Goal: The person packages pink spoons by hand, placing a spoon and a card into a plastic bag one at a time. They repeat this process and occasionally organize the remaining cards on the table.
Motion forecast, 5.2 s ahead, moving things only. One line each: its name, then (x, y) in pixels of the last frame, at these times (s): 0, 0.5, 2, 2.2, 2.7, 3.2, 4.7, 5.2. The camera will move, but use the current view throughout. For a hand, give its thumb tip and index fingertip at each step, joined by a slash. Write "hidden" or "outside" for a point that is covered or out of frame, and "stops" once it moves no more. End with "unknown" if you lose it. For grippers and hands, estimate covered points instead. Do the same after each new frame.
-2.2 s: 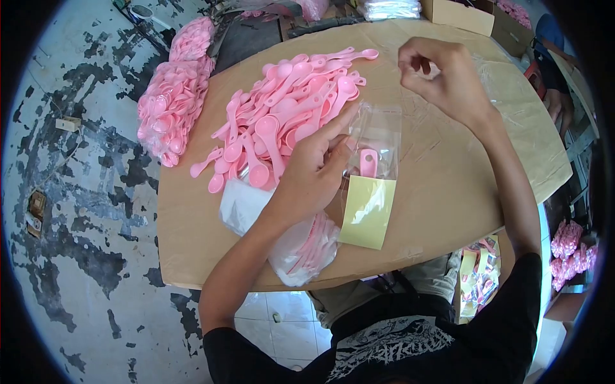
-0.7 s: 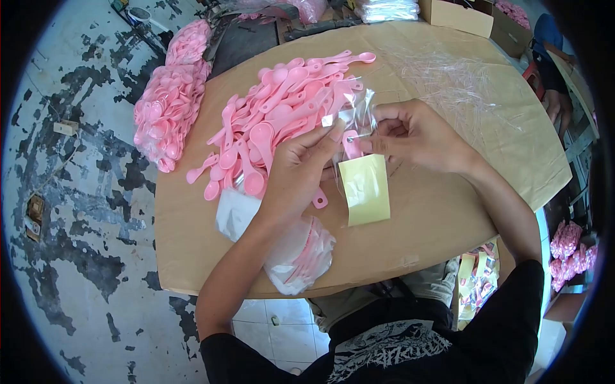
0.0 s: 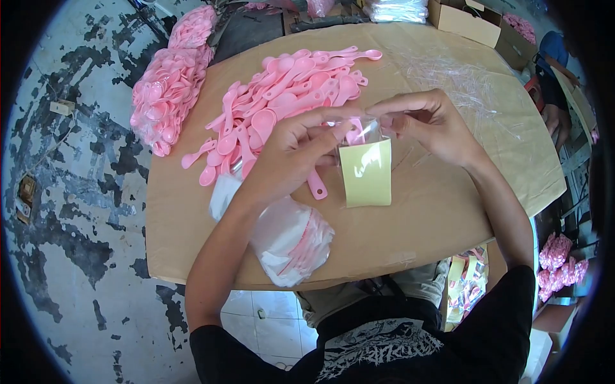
thick stack of blue picture cards: hidden hidden hidden hidden hidden hidden (428, 157) (364, 129)
black and white paper band: hidden hidden hidden hidden hidden hidden (425, 158) (371, 134)
left hand: (341, 128)/(356, 116) (326, 136)/(340, 137) (227, 277)/(203, 263) (233, 284)/(212, 268) (240, 284)/(228, 265) (194, 241)/(213, 247) (417, 216)/(383, 153) (379, 134)/(359, 113)
right hand: (388, 122)/(371, 113) (402, 135)/(384, 139) (420, 126)/(407, 95) (481, 106)/(465, 75) (494, 117)/(483, 106) outside (407, 99)/(413, 111) (391, 174)/(379, 105)

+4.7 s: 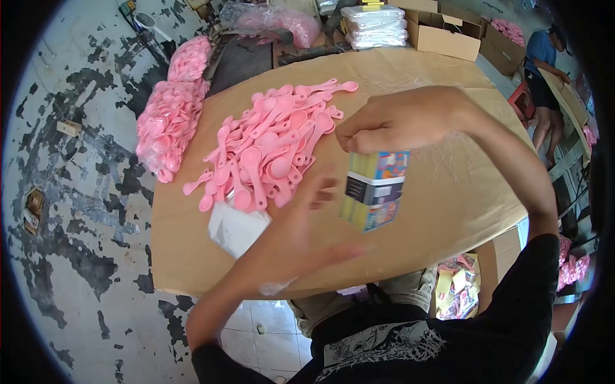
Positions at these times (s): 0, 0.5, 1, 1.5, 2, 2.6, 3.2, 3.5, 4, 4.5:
thick stack of blue picture cards: (374, 188) (325, 167) (349, 191) (342, 196) (338, 197) (335, 195) (350, 204) stops
thin stack of blue picture cards: hidden hidden hidden hidden (383, 183) (400, 187) (414, 178) stops
black and white paper band: (372, 189) (331, 171) (348, 190) (340, 195) (336, 194) (333, 192) (344, 201) (339, 203) (335, 204) (331, 205)
left hand: (360, 237)/(337, 188) (335, 172)/(324, 151) (337, 222)/(333, 164) (334, 221)/(332, 175) (327, 219)/(326, 176) (324, 218)/(326, 174) (342, 230)/(343, 181) (336, 230)/(337, 184) (340, 229)/(335, 187) (332, 231)/(328, 187)
right hand: (351, 144)/(365, 149) (345, 203)/(340, 143) (374, 207)/(355, 171) (366, 213)/(356, 175) (393, 205)/(382, 167) (417, 207)/(408, 185) (367, 222)/(361, 199) (372, 222)/(363, 199) (367, 223)/(354, 203) (379, 226)/(368, 204)

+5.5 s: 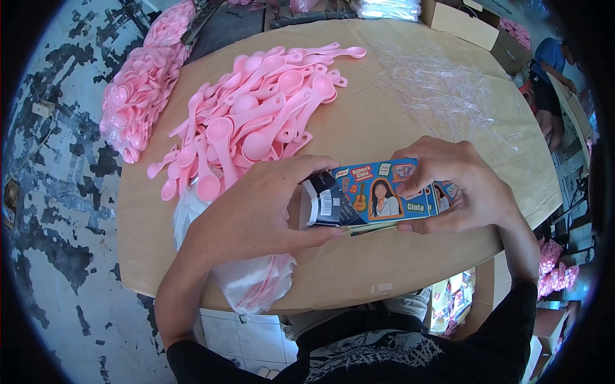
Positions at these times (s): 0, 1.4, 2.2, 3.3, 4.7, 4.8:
thick stack of blue picture cards: (382, 194) (465, 133) (432, 204) stops
black and white paper band: (321, 200) (317, 198) (134, 314) hidden hidden hidden
clear plastic bag: hidden hidden hidden (217, 225) (167, 143) (178, 128)
blue picture card with yellow back: hidden hidden hidden hidden (277, 156) (278, 172)
left hand: (326, 237)/(332, 171) (307, 214)/(318, 204) (133, 357)/(110, 283) (233, 301)/(223, 275) (206, 138)/(228, 114) (222, 150)/(242, 129)
right hand: (415, 228)/(412, 195) (470, 178)/(482, 141) (476, 174)/(478, 136) (242, 213)/(246, 208) (288, 171)/(289, 163) (289, 186)/(292, 178)

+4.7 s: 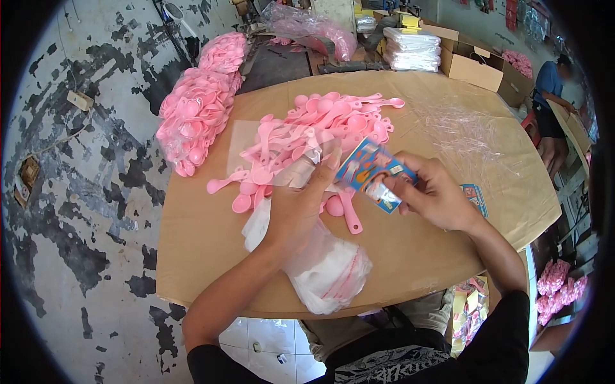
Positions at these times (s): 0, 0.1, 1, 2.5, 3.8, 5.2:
clear plastic bag: (283, 156) (293, 145) (358, 202) (308, 157) (365, 170) (312, 165)
blue picture card with yellow back: (376, 175) (373, 187) (333, 198) (272, 162) (346, 193) (267, 165)
pink plastic spoon: hidden hidden hidden (423, 138) (368, 93) (361, 135)
left hand: (332, 155)/(334, 142) (340, 167)/(343, 155) (375, 226)/(363, 165) (314, 154)/(304, 118) (358, 216)/(359, 182) (303, 152)/(292, 139)
right hand: (387, 184)/(380, 181) (384, 195)/(379, 192) (371, 194)/(364, 202) (446, 148)/(434, 141) (398, 100)/(389, 118) (392, 137)/(373, 168)

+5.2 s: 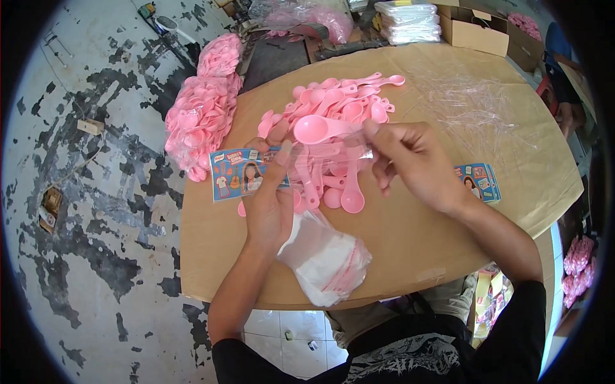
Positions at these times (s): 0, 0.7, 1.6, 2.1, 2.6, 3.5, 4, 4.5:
clear plastic bag: (288, 167) (294, 162) (387, 144) (405, 213) (403, 227) (410, 221) (400, 184) (391, 205)
blue picture card with yellow back: (248, 172) (258, 166) (388, 162) (412, 246) (407, 250) (414, 248) (405, 209) (391, 220)
pink plastic spoon: (334, 129) (351, 147) (390, 158) (397, 207) (396, 217) (403, 218) (389, 179) (379, 182)
left hand: (280, 155)/(269, 143) (283, 156)/(274, 131) (271, 147)/(300, 124) (407, 204)/(415, 171) (377, 177)/(391, 167) (387, 193)/(400, 177) (371, 171)/(379, 160) (360, 160)/(374, 153)
right hand: (367, 127)/(355, 161) (378, 148)/(371, 170) (363, 34)/(417, 55) (403, 137)/(387, 124) (400, 175)/(393, 159) (437, 110)/(448, 113) (445, 94)/(434, 86) (392, 179)/(380, 172)

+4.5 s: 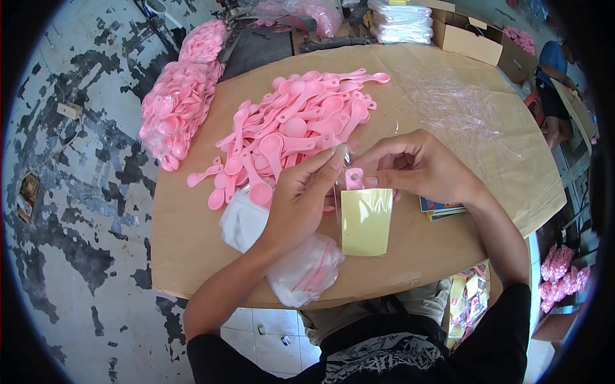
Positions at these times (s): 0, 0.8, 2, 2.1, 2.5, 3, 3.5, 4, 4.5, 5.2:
clear plastic bag: hidden hidden hidden hidden (308, 232) (325, 129) (284, 123) (222, 131) (227, 111) (298, 157)
blue picture card with yellow back: hidden hidden hidden hidden hidden hidden (429, 139) (308, 123) (283, 126) (274, 160)
left hand: (336, 157)/(351, 150) (335, 177)/(350, 175) (251, 281)/(266, 271) (254, 283)/(267, 272) (278, 265)/(287, 254) (340, 137)/(354, 122) (287, 125)/(296, 114) (245, 119)/(273, 102) (244, 121)/(280, 110) (307, 162)/(285, 95)
right hand: (370, 179)/(357, 170) (400, 173)/(384, 180) (304, 250)/(317, 230) (298, 246)/(315, 231) (322, 195)/(323, 191) (406, 187)/(405, 180) (429, 139)/(426, 147) (316, 131)/(309, 124) (307, 135)/(297, 135) (299, 147)/(304, 148)

